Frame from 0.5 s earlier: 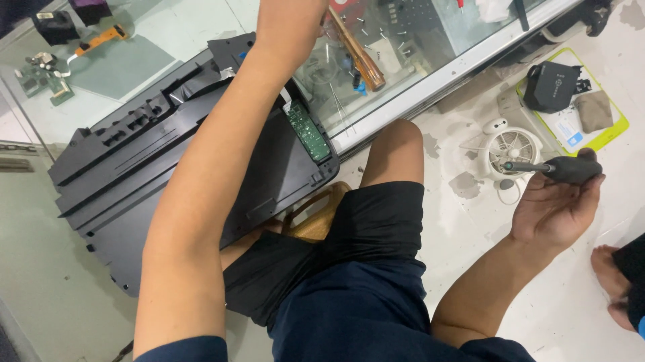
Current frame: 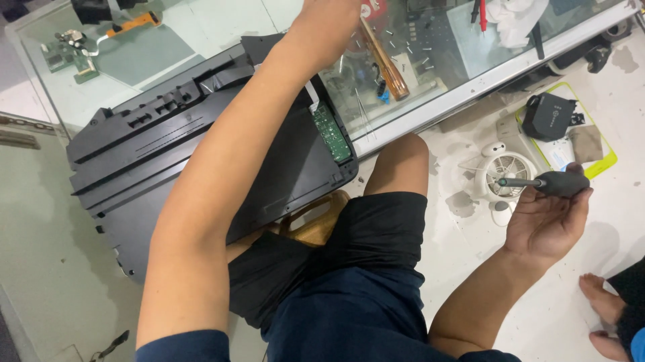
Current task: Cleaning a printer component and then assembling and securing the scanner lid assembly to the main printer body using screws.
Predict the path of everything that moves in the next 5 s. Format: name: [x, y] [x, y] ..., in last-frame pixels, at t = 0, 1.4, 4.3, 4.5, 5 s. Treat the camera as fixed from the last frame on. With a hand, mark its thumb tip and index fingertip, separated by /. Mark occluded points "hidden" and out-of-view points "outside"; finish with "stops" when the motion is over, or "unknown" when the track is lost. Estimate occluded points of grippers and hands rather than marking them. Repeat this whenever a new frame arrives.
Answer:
black-handled screwdriver: [546, 183] [255, 216] [340, 196] [307, 214] [197, 277]
small metal screw: hidden [193, 280] [201, 274] [205, 270] hidden
left hand: [348, 32]/[358, 15] [195, 281]/[176, 278] [212, 265]/[169, 279] [220, 261]/[174, 280] [200, 292]/[139, 284]
right hand: [588, 192]/[575, 167] [266, 205]/[279, 171] [341, 143]/[344, 143] [326, 201]/[312, 188] [224, 287]/[178, 254]

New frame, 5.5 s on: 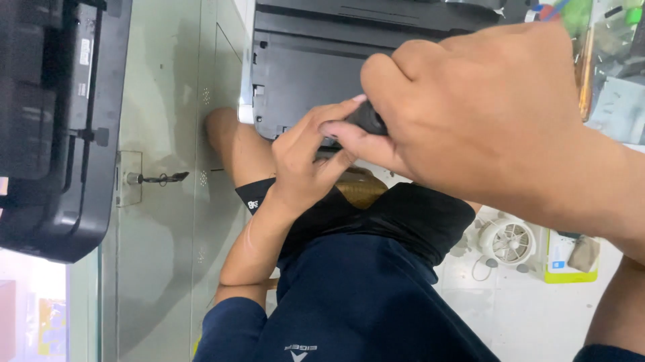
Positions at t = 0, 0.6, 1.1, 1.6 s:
black-handled screwdriver: [369, 119] [360, 143] [349, 127] hidden
left hand: [367, 143]/[353, 104] [371, 145]/[342, 120] [346, 130]/[346, 116] [365, 147]/[340, 139]
right hand: [330, 136]/[438, 109] [420, 122]/[374, 123] [323, 150]/[427, 125] [392, 143]/[376, 128]

